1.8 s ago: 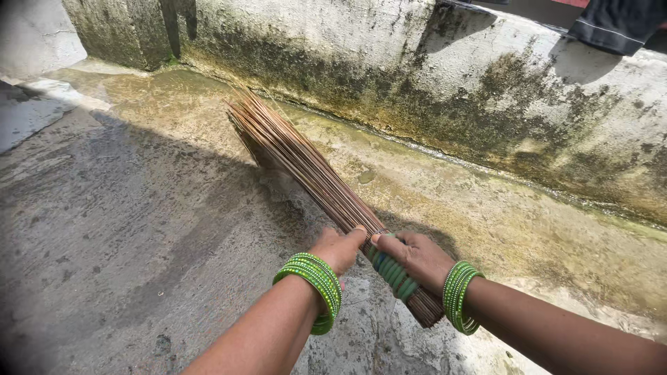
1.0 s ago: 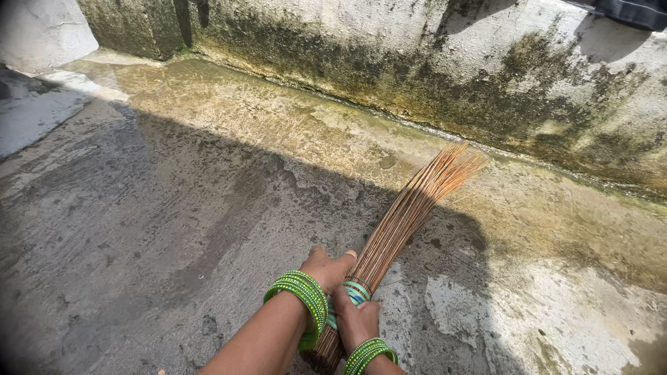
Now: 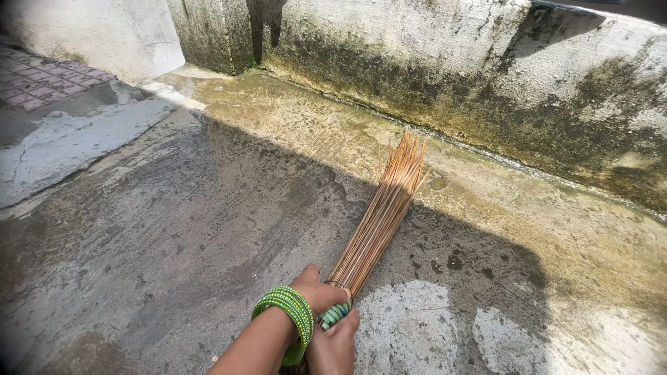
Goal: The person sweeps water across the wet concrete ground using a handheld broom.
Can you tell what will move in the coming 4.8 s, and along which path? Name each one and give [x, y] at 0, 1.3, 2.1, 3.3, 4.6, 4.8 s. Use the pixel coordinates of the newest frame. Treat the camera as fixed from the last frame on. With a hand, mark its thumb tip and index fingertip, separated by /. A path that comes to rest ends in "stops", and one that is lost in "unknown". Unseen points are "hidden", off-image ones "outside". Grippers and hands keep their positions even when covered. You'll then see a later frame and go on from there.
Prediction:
brown stick broom with green binding: [367, 245] [291, 222] [272, 206] [213, 208] [476, 255] [567, 290]
left hand: [345, 294]/[313, 271] [291, 277]/[277, 277] [273, 256]/[259, 240] [242, 242]/[212, 238] [459, 303]/[427, 271] [511, 315]/[476, 286]
right hand: [299, 303]/[333, 288] [261, 287]/[309, 249] [250, 263]/[288, 225] [233, 257]/[247, 211] [448, 334]/[460, 319] outside

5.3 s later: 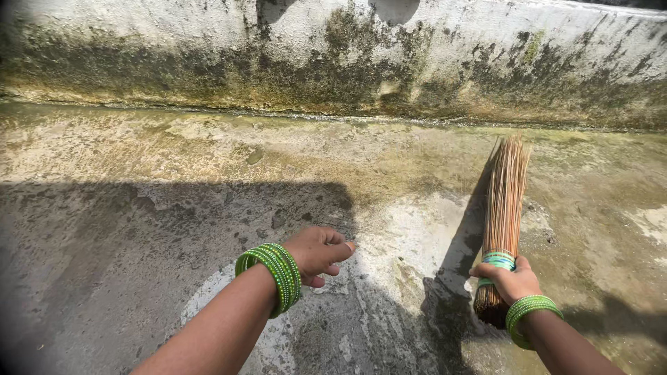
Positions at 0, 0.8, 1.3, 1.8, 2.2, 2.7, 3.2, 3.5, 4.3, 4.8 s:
brown stick broom with green binding: [502, 224] [464, 238] [441, 235] [297, 234] [339, 250] [175, 240] [267, 247] [213, 251] [144, 246] [131, 228]
left hand: [356, 249]/[346, 251] [358, 254]/[355, 256] [352, 256]/[349, 260] [312, 243]/[289, 244] [305, 246]/[269, 242] [179, 255]/[152, 271] [219, 246]/[182, 262] [204, 256]/[175, 269] [108, 270]/[73, 293] [99, 247]/[39, 255]
right hand: [477, 269]/[500, 261] [490, 326]/[509, 267] [427, 297]/[461, 261] [300, 316]/[317, 259] [316, 325]/[364, 280] [158, 322]/[215, 251] [230, 324]/[285, 271] [180, 327]/[239, 270] [113, 341]/[172, 259] [73, 316]/[167, 254]

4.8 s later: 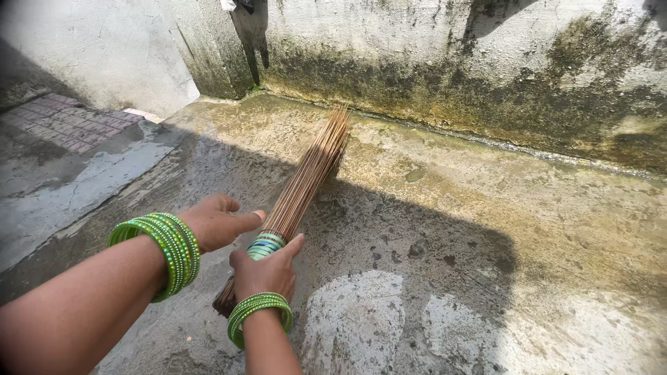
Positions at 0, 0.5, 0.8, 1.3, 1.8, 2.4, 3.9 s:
brown stick broom with green binding: [288, 210] [284, 207] [259, 204] [279, 179] [255, 179] [260, 190] [195, 182]
left hand: [264, 218]/[234, 210] [261, 230]/[242, 222] [251, 218]/[232, 216] [238, 204]/[222, 208] [239, 195]/[226, 202] [233, 199]/[222, 205] [173, 205]/[185, 227]
right hand: [237, 262]/[306, 240] [232, 254]/[282, 236] [229, 265]/[283, 229] [259, 231]/[302, 197] [257, 232]/[288, 185] [262, 241]/[287, 202] [181, 227]/[223, 194]

